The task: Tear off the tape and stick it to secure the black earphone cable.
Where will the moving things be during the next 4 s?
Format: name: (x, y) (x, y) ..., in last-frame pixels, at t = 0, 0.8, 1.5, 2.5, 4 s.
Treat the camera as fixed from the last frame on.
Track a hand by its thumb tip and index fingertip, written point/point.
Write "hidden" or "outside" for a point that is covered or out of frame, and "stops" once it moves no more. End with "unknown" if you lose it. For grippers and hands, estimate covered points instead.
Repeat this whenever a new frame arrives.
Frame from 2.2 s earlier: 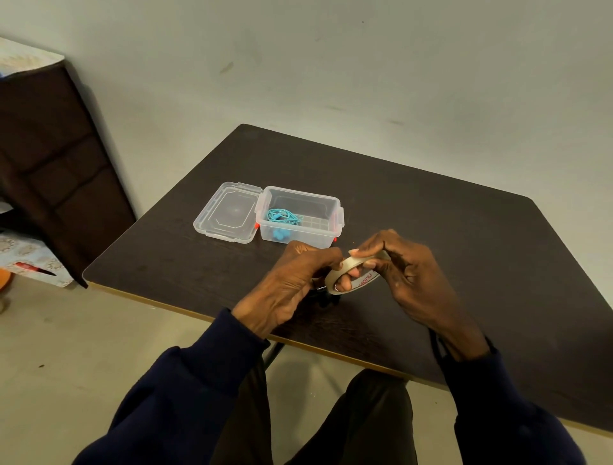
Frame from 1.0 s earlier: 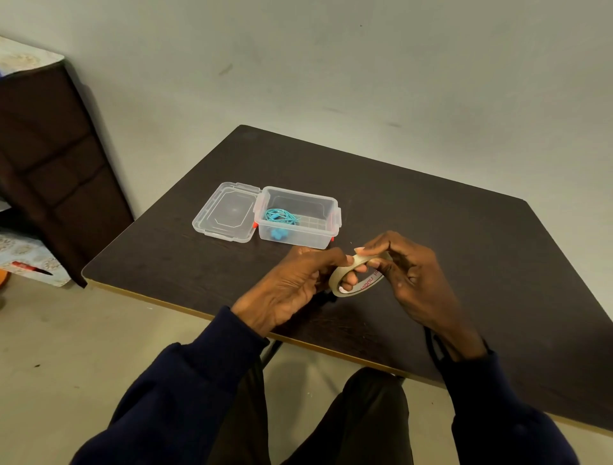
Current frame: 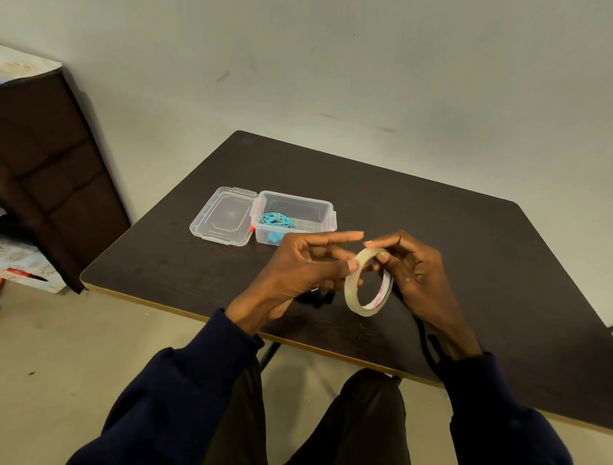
roll of clear tape: (369, 282) (360, 289) (377, 287) (361, 282) (349, 270)
black-handled scissors: (425, 337) (425, 337) (425, 337) (425, 337) (439, 283)
left hand: (350, 264)/(357, 239) (343, 250)/(346, 245) (340, 240)/(341, 241) (381, 248)/(369, 215) (362, 228)/(359, 227)
right hand: (379, 253)/(367, 244) (370, 267)/(360, 262) (383, 286)/(367, 289) (422, 300)/(422, 283) (443, 324)/(435, 275)

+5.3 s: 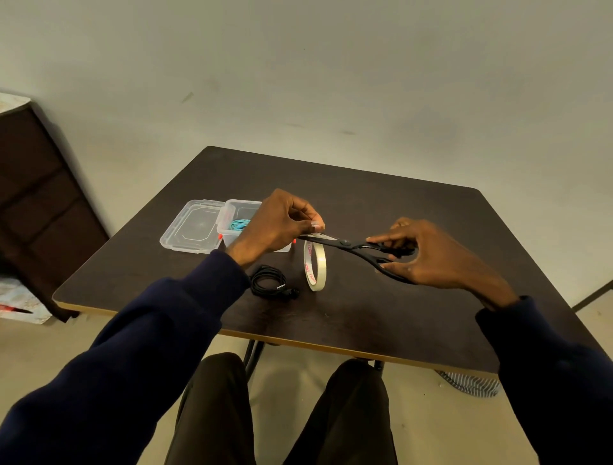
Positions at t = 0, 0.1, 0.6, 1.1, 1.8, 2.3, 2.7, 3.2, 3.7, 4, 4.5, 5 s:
roll of clear tape: (315, 266) (316, 265) (309, 266) (310, 268) (326, 287) stops
black-handled scissors: (357, 248) (359, 249) (357, 249) (364, 255) (411, 252) (361, 276) (348, 287) stops
small piece of clear tape: hidden hidden hidden hidden (344, 230) (309, 235) (297, 234) (295, 238) (282, 244) (287, 257) (283, 266) (292, 263)
left hand: (320, 223)/(320, 222) (320, 223)/(320, 222) (320, 220)/(320, 221) (316, 216)/(315, 218) (351, 225)/(350, 233) (312, 231)/(310, 232) (297, 229)/(305, 239) (286, 237)/(287, 232) (266, 242)/(265, 236) (269, 269)/(252, 265) (273, 267)/(264, 257) (288, 274)/(290, 264)
right hand: (380, 263)/(367, 238) (380, 262)/(367, 238) (376, 260)/(364, 237) (378, 269)/(369, 248) (408, 272)/(412, 250) (356, 299)/(368, 268) (357, 285)/(356, 253) (306, 241)/(305, 242) (293, 239)/(294, 240) (287, 256)/(291, 251) (286, 266)/(290, 261) (293, 264)/(299, 258)

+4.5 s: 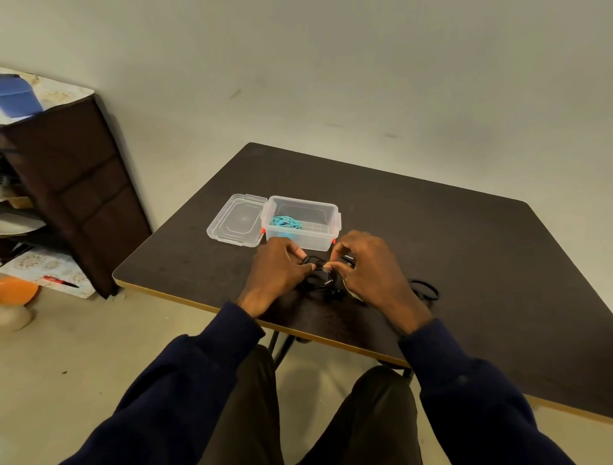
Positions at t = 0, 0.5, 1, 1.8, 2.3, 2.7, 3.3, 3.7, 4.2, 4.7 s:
left hand: (312, 266)/(304, 255) (326, 274)/(328, 264) (320, 265)/(321, 258) (325, 272)/(324, 256) (324, 272)/(322, 254) (323, 271)/(316, 249) (323, 260)/(307, 240) (329, 260)/(316, 242) (323, 258)/(314, 248) (321, 270)/(312, 252)
right hand: (326, 266)/(331, 261) (334, 265)/(339, 259) (329, 267)/(335, 262) (322, 267)/(329, 253) (331, 259)/(327, 259) (328, 259)/(329, 256) (324, 255)/(321, 259) (328, 253)/(323, 259) (324, 258)/(319, 259) (323, 260)/(324, 259)

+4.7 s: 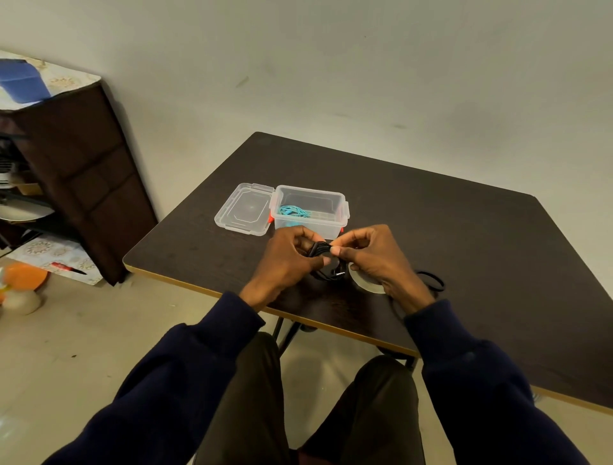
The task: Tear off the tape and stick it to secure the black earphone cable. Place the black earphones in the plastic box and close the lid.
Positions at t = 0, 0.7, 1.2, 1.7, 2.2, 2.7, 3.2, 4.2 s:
roll of clear tape: (369, 278) (369, 278) (369, 278) (369, 278) (369, 278) (369, 278) (369, 278) (476, 266)
black-handled scissors: (423, 282) (423, 282) (423, 282) (423, 282) (423, 282) (423, 282) (382, 251) (501, 259)
coiled black earphones: (328, 262) (318, 232) (318, 179) (320, 193) (325, 200) (460, 246) stops
clear plastic box: (309, 211) (309, 211) (309, 211) (311, 208) (313, 211) (320, 212) (324, 214) (396, 248)
left hand: (330, 257)/(321, 240) (307, 230)/(308, 226) (274, 190)/(270, 189) (282, 199)/(277, 196) (285, 201)/(279, 197) (285, 199)/(283, 197) (291, 203)/(286, 201) (359, 239)/(354, 231)
right hand: (331, 248)/(332, 247) (332, 232)/(332, 228) (336, 188)/(337, 189) (334, 204)/(344, 200) (334, 214)/(351, 206) (356, 205)/(354, 204) (371, 263)/(373, 242) (483, 263)/(496, 264)

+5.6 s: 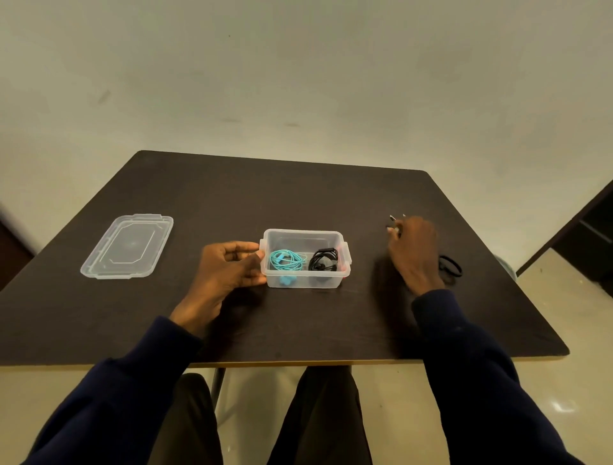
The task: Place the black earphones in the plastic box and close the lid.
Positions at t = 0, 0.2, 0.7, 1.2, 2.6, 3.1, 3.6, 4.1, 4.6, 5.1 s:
coiled black earphones: (324, 260) (324, 260) (290, 268) (285, 268) (258, 272) stops
clear plastic box: (305, 259) (303, 258) (274, 265) (263, 264) (235, 268) (235, 268) (235, 268) (241, 272) stops
clear plastic lid: (127, 246) (127, 246) (127, 246) (127, 246) (149, 241) (159, 202) (253, 238) (257, 249) (256, 256) (255, 254)
left hand: (263, 255)/(261, 246) (265, 255)/(262, 245) (244, 267)/(241, 254) (240, 270)/(235, 257) (176, 267)/(148, 256) (83, 182)/(98, 190) (199, 206)/(205, 216) (214, 228)/(211, 218) (214, 232)/(211, 231) (214, 240)/(215, 238)
right hand: (393, 230)/(396, 235) (342, 235)/(343, 232) (306, 270)/(304, 252) (304, 265)/(300, 245) (242, 282)/(244, 269) (262, 213)/(265, 200) (282, 231)/(288, 227) (280, 250)/(293, 253) (284, 252)/(293, 263) (285, 252)/(294, 260)

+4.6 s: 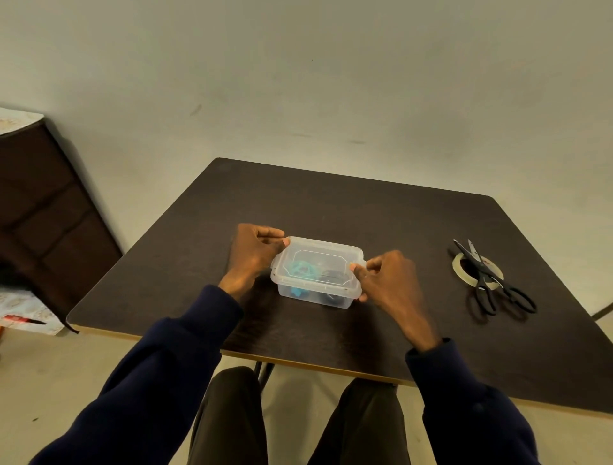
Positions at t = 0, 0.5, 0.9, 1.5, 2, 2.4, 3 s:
clear plastic box: (317, 281) (317, 281) (318, 279) (321, 276) (329, 280) (341, 266) (348, 228)
clear plastic lid: (319, 265) (319, 263) (320, 263) (323, 263) (328, 265) (341, 253) (347, 221)
left hand: (290, 238)/(286, 237) (288, 245)/(289, 243) (290, 245)/(290, 244) (290, 248)/(290, 245) (288, 243)/(297, 253) (305, 249)/(304, 244) (318, 219)/(315, 216)
right hand: (352, 265)/(359, 276) (353, 265)/(360, 273) (353, 265)/(359, 272) (355, 264)/(357, 267) (368, 263)/(364, 267) (376, 258)/(372, 256) (375, 227)/(374, 225)

